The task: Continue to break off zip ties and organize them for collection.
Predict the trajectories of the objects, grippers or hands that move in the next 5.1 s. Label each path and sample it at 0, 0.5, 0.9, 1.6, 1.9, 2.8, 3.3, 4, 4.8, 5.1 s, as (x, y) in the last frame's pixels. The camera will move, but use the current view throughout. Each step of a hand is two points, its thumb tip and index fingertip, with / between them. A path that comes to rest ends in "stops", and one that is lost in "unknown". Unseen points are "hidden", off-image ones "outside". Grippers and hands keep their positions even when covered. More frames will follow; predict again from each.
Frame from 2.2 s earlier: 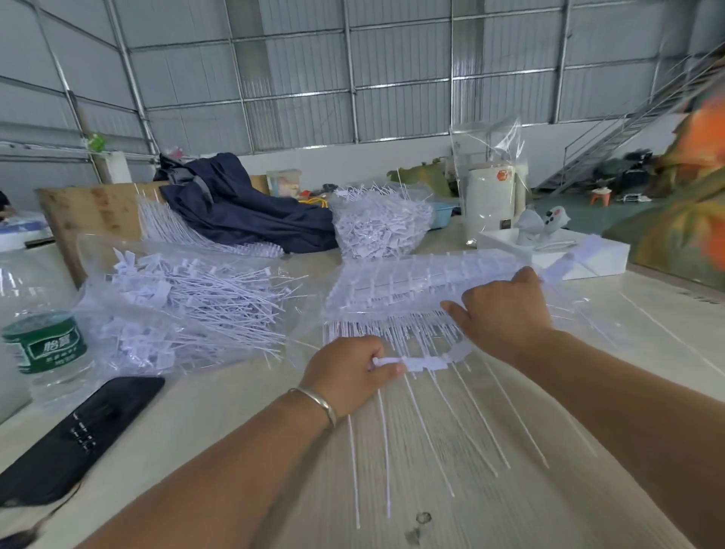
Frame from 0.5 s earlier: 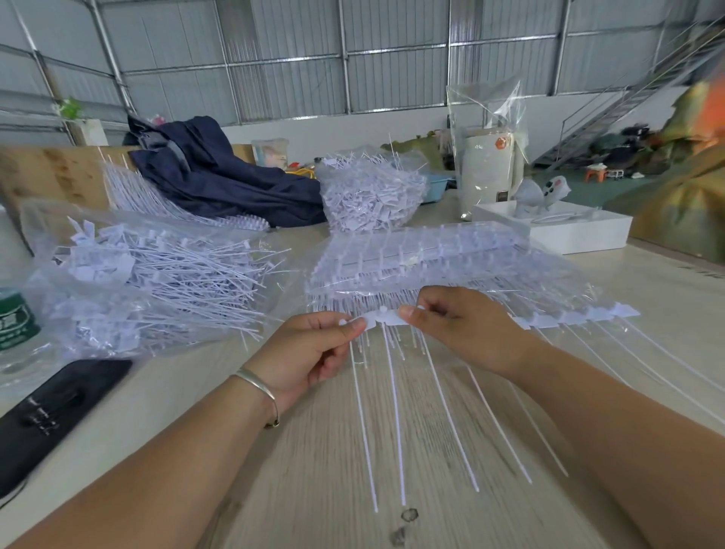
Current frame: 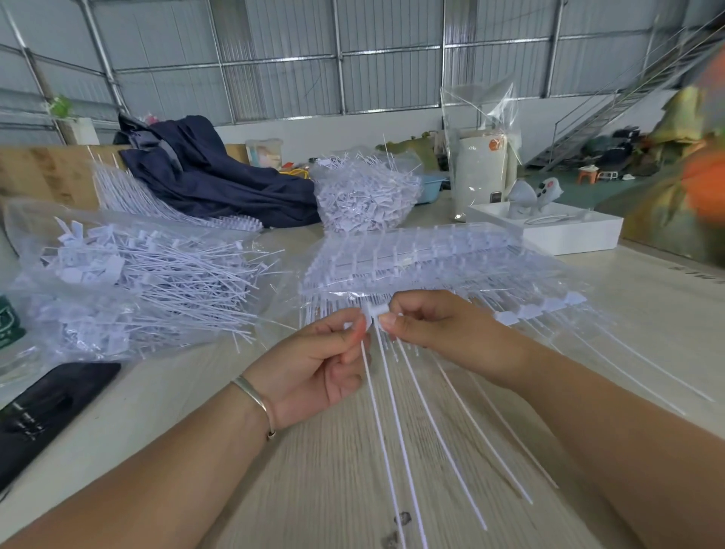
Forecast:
strip of joined white zip ties: (406, 349) (411, 342) (415, 342) (412, 345) (419, 357) (396, 340) (394, 330) (398, 325) (396, 320) (395, 329)
small bunch of loose white zip ties: hidden hidden hidden hidden hidden (309, 382) (308, 385) (332, 383) (315, 382) (310, 385)
left hand: (378, 323)/(362, 330) (366, 317)/(358, 319) (360, 328)/(336, 340) (361, 329)/(356, 336) (374, 367)/(364, 370) (360, 304)/(349, 335) (363, 325)/(350, 325) (370, 307)/(370, 315) (363, 317)/(367, 320) (370, 319)/(370, 331)
right hand: (377, 316)/(402, 339) (381, 308)/(412, 322) (385, 320)/(389, 314) (389, 320)/(387, 313) (394, 341)/(393, 345) (389, 321)/(396, 325) (394, 307)/(416, 330) (385, 293)/(404, 314) (393, 298)/(389, 310) (389, 311)/(378, 301)

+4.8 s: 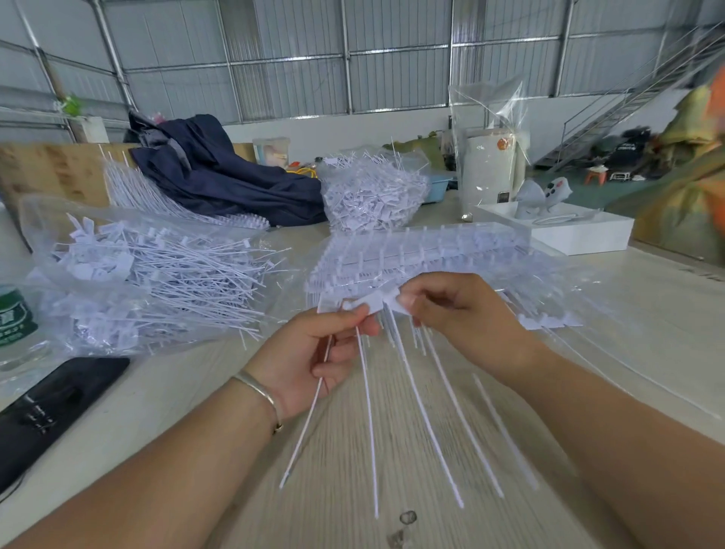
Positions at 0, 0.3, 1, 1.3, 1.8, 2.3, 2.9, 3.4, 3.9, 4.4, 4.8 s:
strip of joined white zip ties: (402, 319) (401, 328) (412, 355) (410, 363) (436, 343) (413, 312) (403, 329) (402, 323) (409, 331) (396, 329) (406, 340)
small bunch of loose white zip ties: (321, 379) (316, 383) (320, 376) (358, 339) (315, 322) (327, 387) (309, 385) (320, 385) (350, 393) (307, 387) (356, 332)
left hand: (370, 315)/(374, 319) (376, 318)/(376, 329) (381, 359)/(365, 363) (384, 364)/(362, 372) (322, 322)/(307, 341) (372, 312)/(373, 352) (375, 331)/(351, 339) (380, 322)/(351, 326) (394, 297)/(414, 336) (364, 322)/(339, 339) (368, 338)/(349, 354)
right hand: (400, 296)/(396, 308) (395, 310)/(384, 300) (402, 338)/(383, 343) (408, 340)/(382, 354) (429, 311)/(414, 335) (426, 309)/(409, 306) (396, 319)/(415, 324) (393, 312)/(412, 325) (393, 299)/(402, 333) (390, 314)/(390, 315) (390, 330)/(387, 330)

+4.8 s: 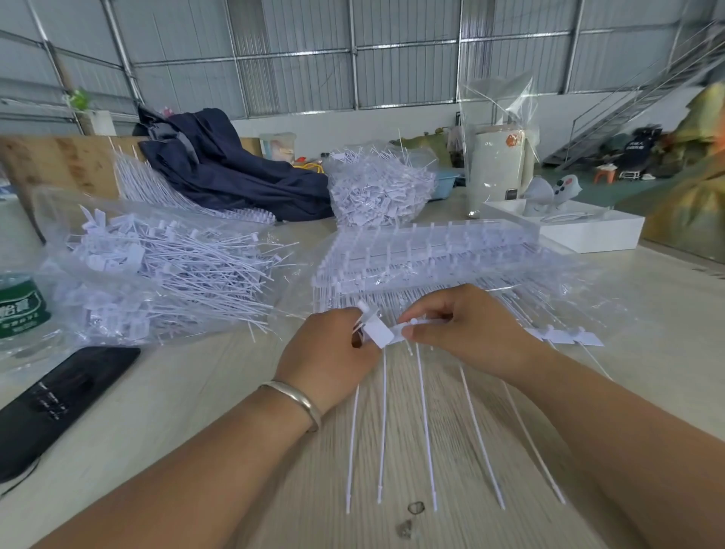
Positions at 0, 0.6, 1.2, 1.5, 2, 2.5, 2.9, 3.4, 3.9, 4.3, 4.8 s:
strip of joined white zip ties: (415, 334) (410, 319) (414, 340) (413, 333) (415, 319) (465, 275) (426, 314) (429, 348) (424, 331) (412, 314) (416, 289)
small bunch of loose white zip ties: (365, 326) (330, 374) (370, 328) (360, 326) (308, 363) (271, 346) (365, 325) (359, 333) (375, 323) (334, 297) (336, 363)
left hand: (376, 332)/(357, 347) (379, 305)/(378, 313) (368, 331)/(352, 345) (377, 336)/(370, 360) (380, 323)/(346, 325) (341, 302)/(306, 300) (352, 320)/(359, 303) (345, 331)/(344, 321) (384, 316)/(374, 341) (356, 298)/(341, 325) (370, 294)/(354, 305)
right hand: (398, 324)/(396, 324) (406, 312)/(398, 302) (401, 338)/(401, 335) (408, 321)/(404, 324) (412, 301)/(409, 302) (469, 260)/(470, 266) (437, 298)/(464, 309) (440, 329)/(459, 336) (423, 323)/(434, 330) (414, 311)/(433, 319) (419, 278)/(431, 304)

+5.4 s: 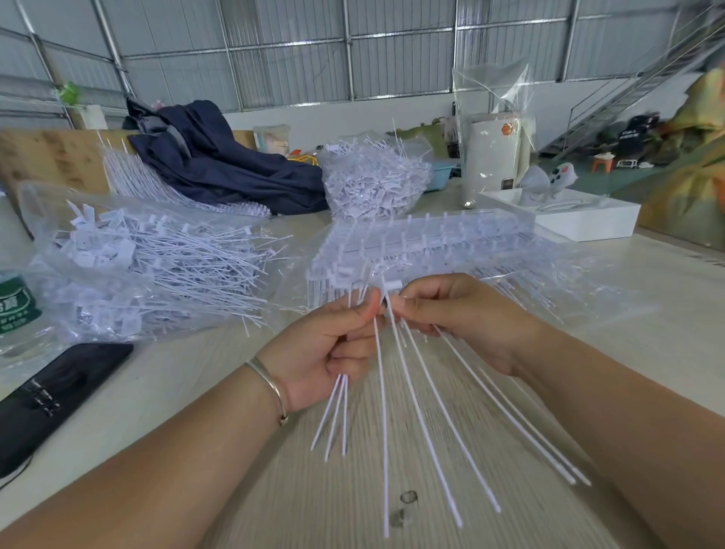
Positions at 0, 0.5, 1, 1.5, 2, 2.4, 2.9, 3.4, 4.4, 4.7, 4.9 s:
strip of joined white zip ties: (406, 317) (409, 325) (409, 315) (407, 298) (428, 342) (429, 346) (431, 350) (424, 340) (411, 318) (403, 317) (413, 316)
small bunch of loose white zip ties: (343, 371) (342, 337) (347, 310) (332, 310) (371, 323) (388, 337) (397, 339) (371, 323) (333, 301) (348, 301) (364, 309)
left hand: (382, 296)/(380, 308) (385, 333)/(381, 337) (375, 328)/(367, 340) (377, 301)/(368, 307) (395, 348)/(373, 355) (390, 334)/(371, 349) (394, 329)/(378, 338) (348, 317)/(338, 326) (339, 310)/(317, 320) (354, 288)/(350, 324) (391, 307)/(373, 327)
right hand: (389, 301)/(392, 323) (403, 300)/(408, 304) (396, 311)/(395, 311) (411, 295)/(398, 285) (421, 333)/(411, 330) (415, 331)/(414, 336) (419, 326)/(419, 333) (421, 320)/(420, 325) (415, 306)/(434, 324) (399, 311)/(432, 328) (398, 305)/(417, 321)

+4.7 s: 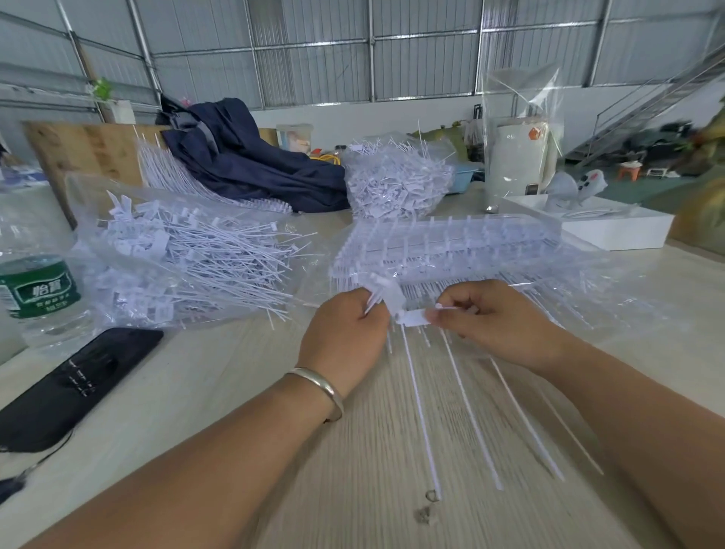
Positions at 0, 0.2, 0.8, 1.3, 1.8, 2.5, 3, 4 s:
strip of joined white zip ties: (428, 318) (439, 318) (429, 315) (430, 319) (442, 310) (438, 317) (440, 305) (440, 323)
small bunch of loose white zip ties: (374, 300) (390, 308) (351, 306) (357, 336) (378, 338) (378, 310) (383, 334) (387, 304)
left hand: (380, 287)/(374, 323) (418, 308)/(397, 327) (398, 292)/(365, 299) (407, 326)/(388, 322) (440, 302)/(425, 314) (410, 316)/(404, 336) (439, 295)/(429, 304) (410, 325)/(391, 338)
right hand: (424, 312)/(457, 331) (424, 307)/(443, 323) (434, 304)/(434, 312) (431, 304)/(448, 330) (434, 291)/(421, 309) (426, 298)/(447, 308) (432, 288)/(442, 325) (440, 315)/(432, 312)

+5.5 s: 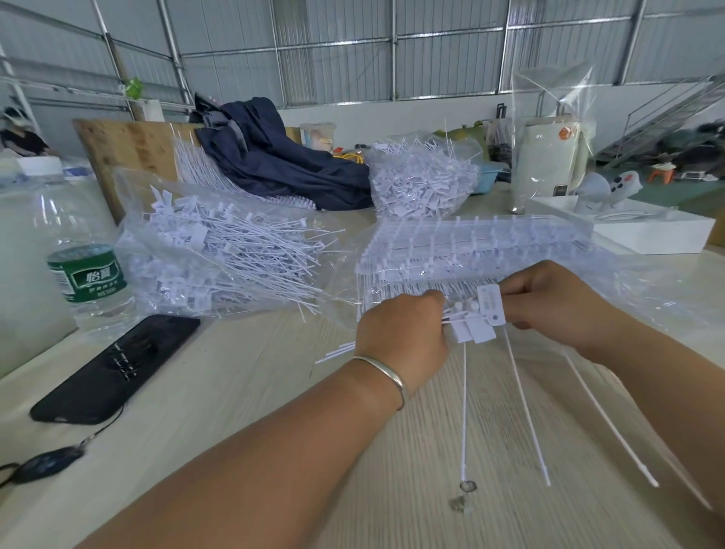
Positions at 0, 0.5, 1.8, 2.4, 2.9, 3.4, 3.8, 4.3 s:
strip of joined white zip ties: (498, 331) (504, 320) (464, 305) (469, 283) (472, 300) (475, 299) (471, 286) (464, 296)
small bunch of loose white zip ties: (453, 318) (376, 295) (385, 337) (395, 325) (417, 331) (412, 293) (403, 288) (413, 327)
left hand: (429, 316)/(431, 311) (360, 296)/(359, 300) (446, 302)/(427, 306) (439, 274)/(429, 300) (462, 283)/(459, 301) (438, 298)/(420, 315) (441, 285)/(431, 305) (459, 289)/(478, 315)
right hand: (482, 309)/(494, 317) (497, 304)/(502, 312) (463, 297)/(461, 295) (485, 278)/(486, 298) (463, 287)/(471, 310) (456, 294)/(475, 295) (475, 270)/(488, 283) (463, 294)/(453, 299)

